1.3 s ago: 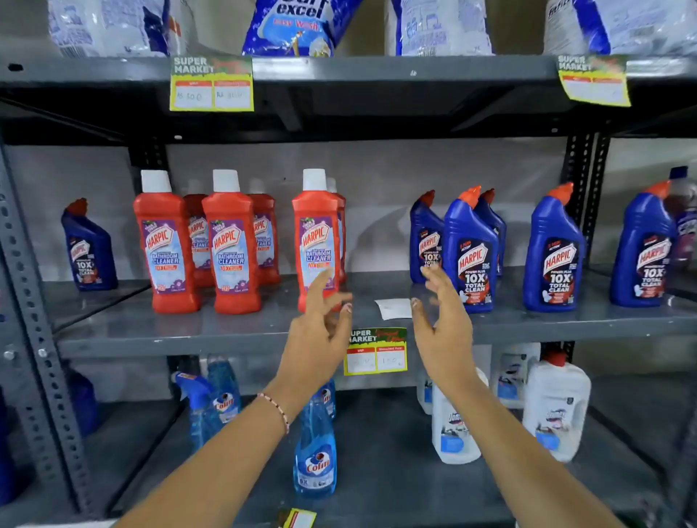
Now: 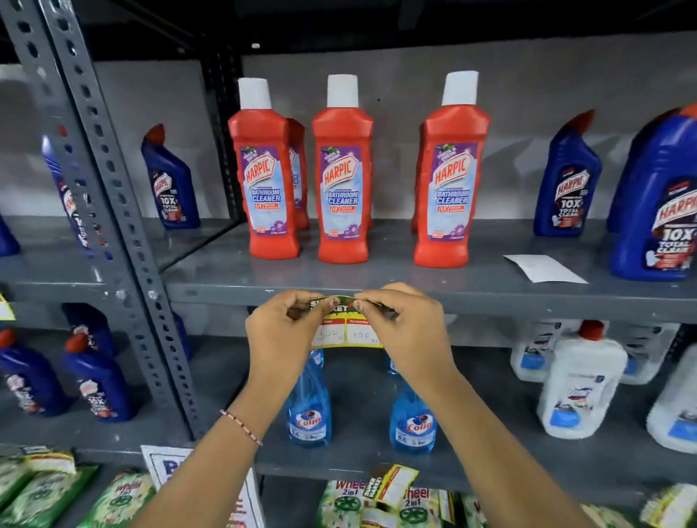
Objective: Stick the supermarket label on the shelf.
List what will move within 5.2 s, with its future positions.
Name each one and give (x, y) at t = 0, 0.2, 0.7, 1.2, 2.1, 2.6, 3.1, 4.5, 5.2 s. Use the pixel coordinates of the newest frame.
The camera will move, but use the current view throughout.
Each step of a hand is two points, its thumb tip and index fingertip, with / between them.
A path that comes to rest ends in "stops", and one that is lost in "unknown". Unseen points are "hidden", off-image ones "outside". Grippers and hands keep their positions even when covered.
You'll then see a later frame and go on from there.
yellow supermarket price label: (346, 324) (334, 322) stops
yellow supermarket price label with white back: (544, 268) (544, 268) (544, 268) (544, 267) outside outside outside hidden outside
yellow supermarket price label: (672, 506) (672, 506) (672, 506) (672, 506) (672, 506) (672, 506) (672, 506) (654, 515) (657, 518)
left hand: (330, 301)/(329, 299) (322, 299)/(319, 300) (312, 278)/(306, 273) (523, 234)/(525, 233) outside outside outside (654, 501)/(656, 506) (507, 498)/(510, 500)
right hand: (362, 304)/(358, 295) (354, 302)/(352, 295) (412, 295)/(401, 285) (566, 292)/(559, 269) outside outside outside (678, 507)/(685, 514) (605, 511)/(607, 502)

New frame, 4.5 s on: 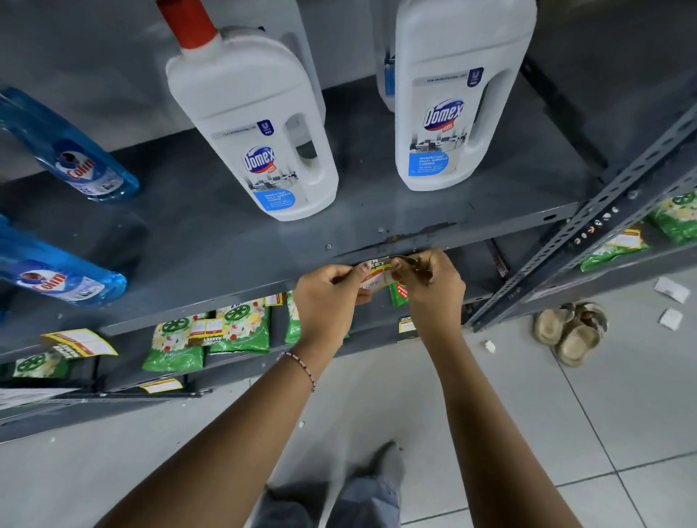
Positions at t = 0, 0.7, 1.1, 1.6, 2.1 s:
yellow supermarket price label: (80, 344) (80, 344) (82, 351) (66, 366) (62, 363)
left hand: (364, 266)/(366, 270) (200, 318)/(208, 316) (73, 360)/(48, 362) (24, 363)/(20, 361) (5, 358)/outside
right hand: (396, 260)/(405, 264) (284, 304)/(278, 298) (44, 350)/(29, 326) (52, 358)/(46, 357) (62, 343)/(70, 344)

